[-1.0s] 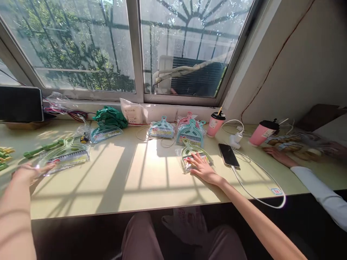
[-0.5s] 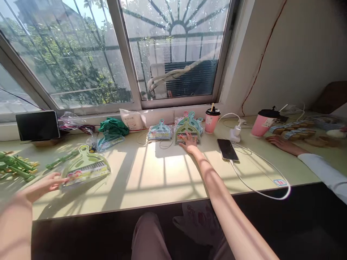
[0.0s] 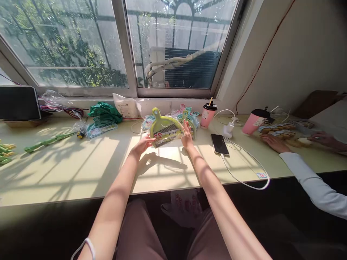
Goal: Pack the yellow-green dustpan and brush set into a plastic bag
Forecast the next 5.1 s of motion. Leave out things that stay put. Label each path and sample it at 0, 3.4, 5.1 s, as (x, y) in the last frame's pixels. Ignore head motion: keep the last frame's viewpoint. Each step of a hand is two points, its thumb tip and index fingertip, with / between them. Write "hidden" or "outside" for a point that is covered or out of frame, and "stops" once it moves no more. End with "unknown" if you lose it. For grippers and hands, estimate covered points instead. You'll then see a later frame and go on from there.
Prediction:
yellow-green dustpan: (164, 127) (146, 132) (153, 147)
yellow-green hand brush: (165, 129) (149, 135) (183, 143)
printed label card: (167, 134) (167, 149) (167, 149)
clear plastic bag: (165, 130) (120, 137) (120, 137)
left hand: (156, 141)/(155, 134) (136, 125)/(139, 131) (145, 133)/(141, 136)
right hand: (184, 133)/(179, 123) (171, 134)/(170, 128) (189, 131)/(186, 136)

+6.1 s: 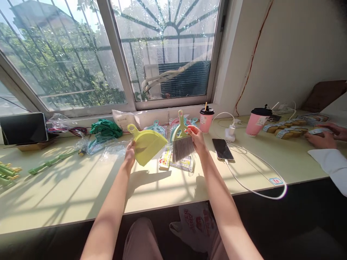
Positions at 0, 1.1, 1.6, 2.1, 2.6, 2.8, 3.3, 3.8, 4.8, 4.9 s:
yellow-green dustpan: (147, 144) (161, 152) (162, 153) (164, 144) (147, 140) (148, 140) (161, 141) stops
yellow-green hand brush: (182, 141) (162, 152) (163, 155) (164, 147) (150, 142) (150, 142) (163, 143) stops
printed label card: (165, 159) (165, 159) (165, 159) (165, 159) (171, 161) (165, 149) (164, 147) (166, 150) stops
left hand: (138, 137)/(139, 140) (158, 146)/(158, 148) (160, 146)/(160, 146) (158, 148)/(156, 144) (140, 138)/(141, 140) (141, 138)/(143, 139) (159, 148)/(161, 141) (164, 151)/(160, 143) stops
right hand: (184, 127)/(185, 129) (166, 142)/(165, 142) (168, 143)/(168, 142) (172, 135)/(169, 136) (173, 149)/(172, 147) (171, 140)/(173, 141) (174, 138)/(177, 140) stops

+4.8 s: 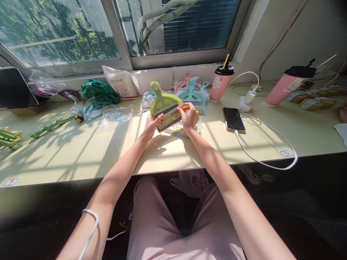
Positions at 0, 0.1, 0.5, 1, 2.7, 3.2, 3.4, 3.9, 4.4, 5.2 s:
yellow-green dustpan: (165, 108) (165, 107) (165, 108) (160, 105) hidden (156, 119) (158, 113) (159, 105) (155, 108) (167, 99)
yellow-green hand brush: (167, 110) (167, 110) (167, 111) (162, 108) hidden (157, 119) (160, 114) (160, 107) (157, 110) (168, 102)
printed label card: (170, 116) (170, 116) (169, 116) (165, 113) hidden (161, 124) (162, 119) (163, 112) (160, 116) (170, 108)
clear plastic bag: (116, 116) (116, 116) (116, 116) (116, 116) (134, 112) (135, 96) (148, 96) (157, 100) (154, 105) (166, 97)
left hand: (165, 114)/(162, 109) (166, 116)/(162, 108) (164, 117)/(160, 110) (161, 115)/(158, 107) (126, 116)/(130, 113) (143, 107)/(145, 108) (145, 105)/(137, 98) (135, 101)/(159, 105) (138, 102)/(157, 102) (158, 112)/(163, 106)
right hand: (178, 107)/(181, 107) (178, 107)/(181, 108) (179, 107)/(185, 103) (168, 111)/(171, 108) unknown

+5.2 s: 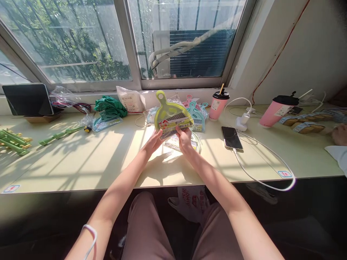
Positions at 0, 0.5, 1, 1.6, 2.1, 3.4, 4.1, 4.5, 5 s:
yellow-green dustpan: (171, 117) (164, 119) (158, 126) (170, 120) (170, 120) (167, 121) (152, 119) (156, 124) (163, 127)
yellow-green hand brush: (172, 119) (166, 121) (160, 126) (171, 121) (171, 122) (168, 123) (154, 120) (157, 126) (164, 128)
printed label card: (175, 125) (168, 127) (163, 132) (173, 127) (174, 127) (171, 128) (156, 126) (159, 131) (166, 134)
clear plastic bag: (171, 116) (163, 117) (159, 124) (170, 119) (170, 120) (168, 121) (153, 120) (156, 126) (163, 128)
left hand: (163, 128)/(168, 122) (143, 115)/(160, 116) unknown
right hand: (174, 125)/(176, 120) (168, 124)/(170, 117) (164, 130)/(166, 126) (175, 128)/(179, 125) (175, 126)/(179, 126) (174, 123)/(175, 127) (175, 129)/(170, 125) (173, 127)/(175, 128) (177, 126)/(178, 127)

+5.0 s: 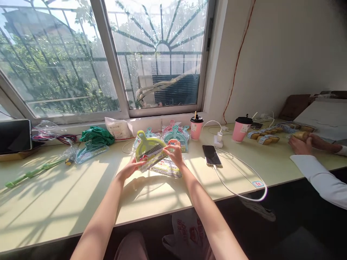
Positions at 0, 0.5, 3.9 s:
yellow-green dustpan: (149, 151) (152, 153) (171, 166)
yellow-green hand brush: (150, 152) (153, 155) (171, 167)
printed label card: (152, 157) (155, 160) (169, 171)
clear plastic bag: (150, 152) (153, 155) (170, 168)
left hand: (147, 161)/(145, 153) (149, 162)/(148, 153) (158, 165)/(157, 161)
right hand: (162, 148)/(163, 150) (163, 153)/(163, 151) (177, 226)/(153, 226)

